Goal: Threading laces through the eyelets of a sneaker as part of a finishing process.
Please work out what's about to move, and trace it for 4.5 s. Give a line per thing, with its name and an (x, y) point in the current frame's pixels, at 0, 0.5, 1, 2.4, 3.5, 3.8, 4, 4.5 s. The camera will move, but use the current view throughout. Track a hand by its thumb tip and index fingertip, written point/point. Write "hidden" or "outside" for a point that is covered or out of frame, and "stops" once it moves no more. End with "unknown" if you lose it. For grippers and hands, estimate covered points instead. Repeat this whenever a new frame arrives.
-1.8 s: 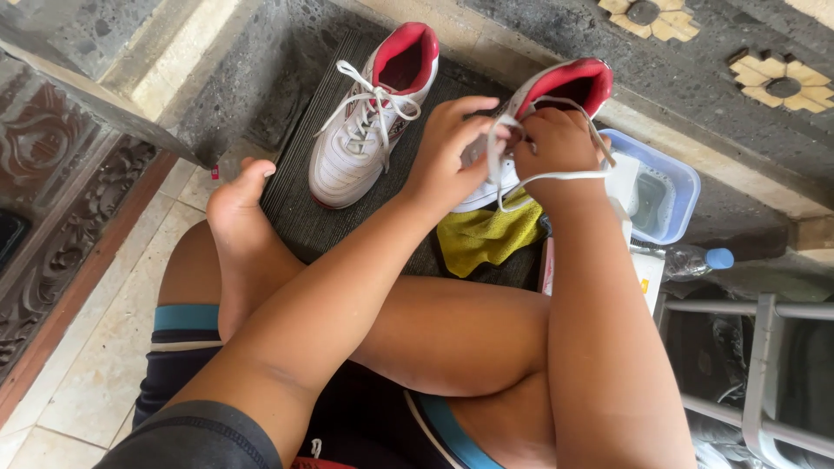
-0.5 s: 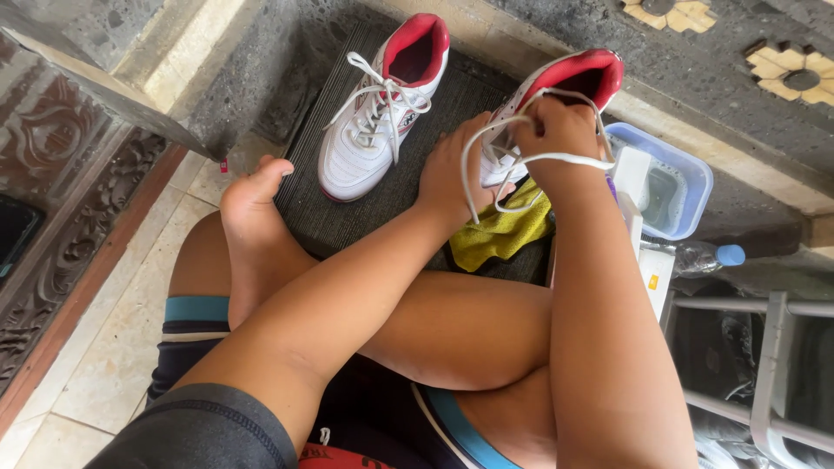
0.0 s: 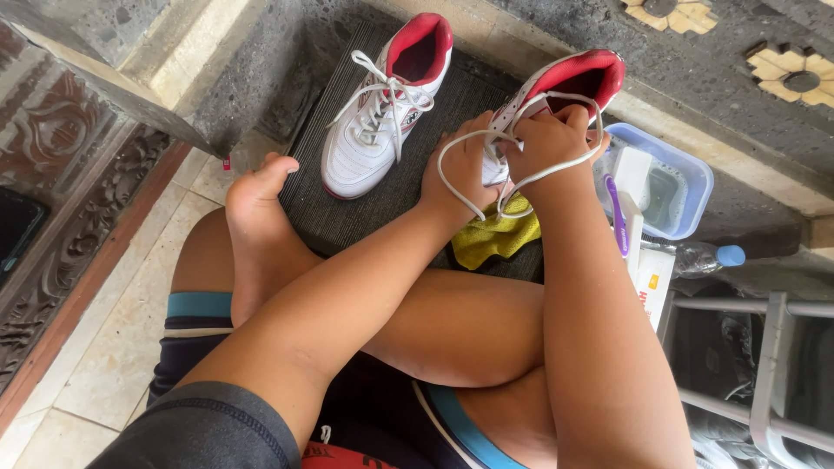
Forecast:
white sneaker with red lining: (541, 115) (545, 116) (542, 115) (546, 131) (539, 125) (545, 93) (537, 93) (525, 119)
white shoelace: (515, 163) (526, 140) (527, 137) (573, 139) (505, 195) (505, 195) (505, 195) (494, 185)
left hand: (504, 185)/(492, 113) (512, 186)/(496, 117) (511, 185)/(491, 120) (536, 118)/(554, 110) (516, 153)/(507, 111) (508, 137)/(498, 83) (504, 138)/(491, 81) (477, 134)/(478, 127)
right hand: (504, 147)/(516, 142) (532, 115)/(527, 129) (561, 105)/(539, 126) (595, 75)/(599, 70) (545, 135)/(568, 139) (549, 118)/(574, 99) (540, 112)/(570, 96) (504, 159)/(522, 175)

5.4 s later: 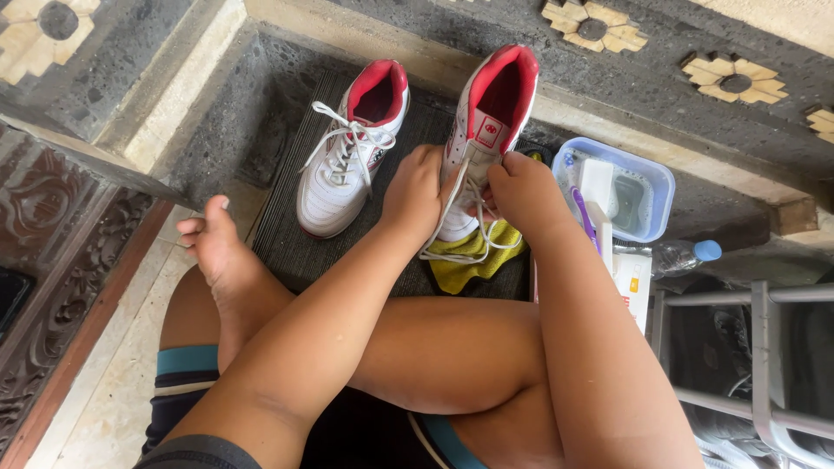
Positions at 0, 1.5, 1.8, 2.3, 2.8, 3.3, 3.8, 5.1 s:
white sneaker with red lining: (485, 141) (477, 111) (476, 112) (477, 107) (479, 104) (479, 104) (473, 123) (489, 98)
white shoelace: (469, 215) (462, 171) (464, 166) (462, 155) (473, 159) (463, 190) (466, 180) (490, 181)
left hand: (461, 168)/(449, 154) (454, 173)/(438, 171) (442, 157)/(432, 164) (421, 154)/(425, 150) (442, 165)/(442, 165) (450, 194)/(440, 165) (461, 164)/(455, 169) (487, 142)/(487, 125)
right hand: (486, 179)/(484, 195) (487, 158)/(488, 168) (499, 146)/(500, 155) (501, 149)/(507, 157) (528, 155)/(519, 158) (491, 196)/(478, 207) (501, 157)/(490, 169) (508, 141)/(493, 144)

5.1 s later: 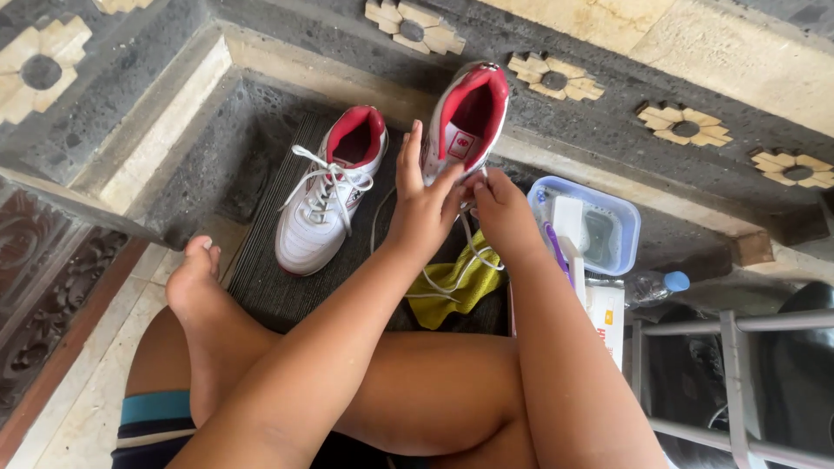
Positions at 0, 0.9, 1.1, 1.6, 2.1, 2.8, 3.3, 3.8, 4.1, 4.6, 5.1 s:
white sneaker with red lining: (463, 143) (452, 156) (455, 153) (457, 152) (456, 153) (456, 155) (458, 153) (459, 152) (463, 149) stops
white shoelace: (465, 221) (454, 229) (455, 230) (456, 229) (455, 226) (453, 228) (454, 229) (452, 247) (454, 247) (456, 240) (459, 233)
left hand: (461, 184)/(460, 169) (439, 214)/(440, 186) (443, 212)/(443, 185) (438, 216)/(442, 190) (440, 214)/(441, 191) (441, 217)/(441, 195) (441, 217)/(442, 196) (438, 208)/(442, 185) (435, 205)/(451, 194) (444, 202)/(455, 205) (447, 203)/(454, 205)
right hand: (481, 183)/(468, 186) (477, 187)/(468, 198) (473, 193)/(474, 200) (466, 196)/(468, 208) (459, 196)/(465, 207) (461, 198)/(469, 206) (461, 199)/(467, 203) (450, 181)/(463, 157) (460, 193)/(469, 187) (463, 186)/(470, 189) (463, 183)/(474, 186)

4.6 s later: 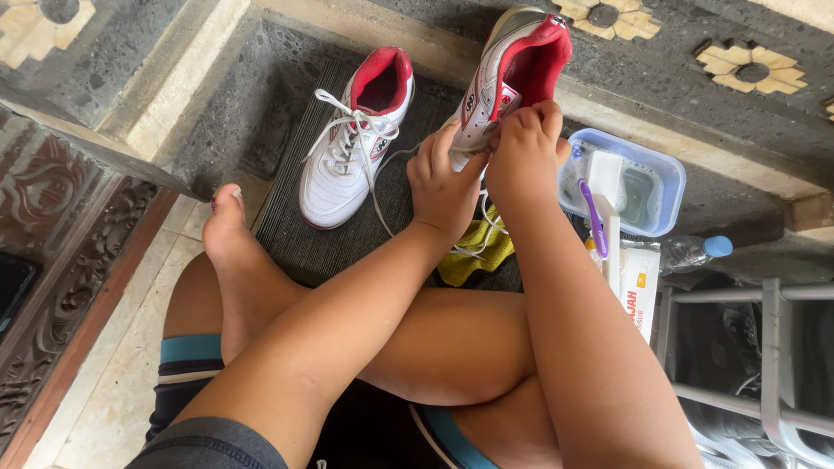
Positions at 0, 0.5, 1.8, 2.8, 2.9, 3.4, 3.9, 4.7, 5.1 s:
white shoelace: (485, 195) (488, 189) (488, 171) (484, 159) (488, 151) (490, 143) (487, 141) (470, 133) (468, 122)
left hand: (474, 153)/(486, 156) (478, 153)/(486, 156) (474, 171)/(480, 154) stops
right hand: (496, 137)/(502, 140) (495, 134)/(507, 137) (492, 127)/(509, 121) (500, 129)/(510, 132) (500, 129)/(510, 130) (514, 122)/(516, 117) (501, 136)/(507, 133) (495, 132)/(502, 120) (504, 123)/(509, 126)

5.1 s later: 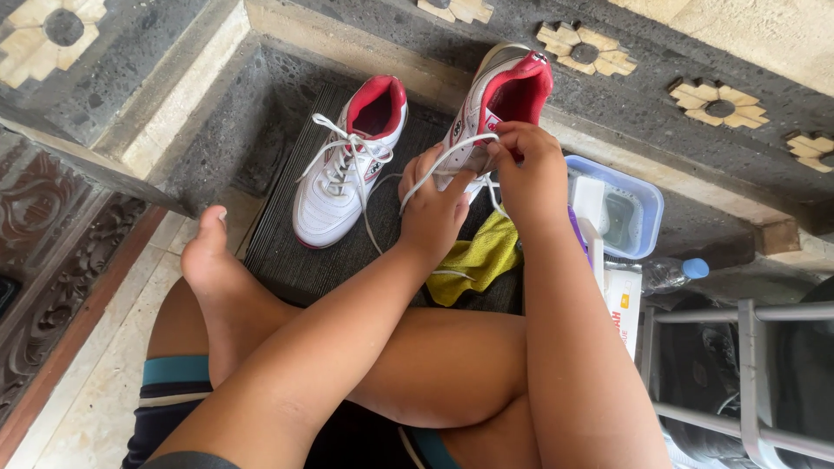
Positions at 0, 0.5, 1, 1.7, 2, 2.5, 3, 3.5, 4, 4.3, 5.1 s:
white shoelace: (456, 147) (448, 144) (448, 152) (451, 145) (453, 134) (454, 122) (454, 156) (455, 147) (463, 198) (461, 205) (465, 205)
left hand: (462, 195)/(470, 176) (460, 195)/(469, 177) (466, 197)/(461, 168) (472, 207)/(443, 146) stops
right hand: (490, 149)/(495, 152) (482, 150)/(488, 154) (484, 172)/(492, 166) (483, 169)/(491, 165) (476, 166)/(484, 152) (481, 159)/(488, 152) (480, 164)/(495, 160) (482, 158)/(499, 163) (486, 151)/(489, 152) (484, 168)/(494, 168) (481, 172)/(493, 163)

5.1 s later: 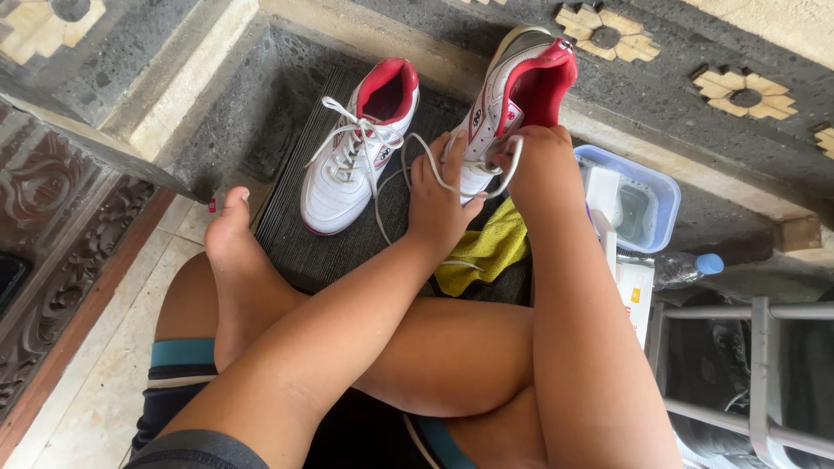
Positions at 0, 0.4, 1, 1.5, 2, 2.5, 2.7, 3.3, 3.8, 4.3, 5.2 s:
white sneaker with red lining: (509, 115) (509, 116) (508, 115) (498, 118) (495, 124) (494, 121) (495, 122) (492, 140) (485, 144) stops
white shoelace: (476, 194) (479, 204) (480, 168) (469, 167) (465, 159) (463, 164) (466, 162) (471, 165) (460, 178) (459, 177) (457, 188)
left hand: (480, 198)/(462, 135) (481, 198)/(461, 136) (478, 197)/(457, 135) (472, 175)/(456, 131) (452, 157)/(447, 158) (441, 146)/(440, 158) (437, 144)/(435, 165) (468, 178)/(461, 182) (478, 266)/(470, 247) (467, 264)/(460, 246) (428, 158)/(446, 156)
right hand: (493, 161)/(506, 152) (506, 143)/(511, 152) (523, 126)/(502, 139) (509, 124)/(521, 95) (502, 137)/(502, 122) (486, 146)/(496, 142) (491, 147)/(495, 144) (490, 158)/(496, 117) (485, 158)/(489, 125) (488, 160)/(485, 130) (490, 153)/(480, 176)

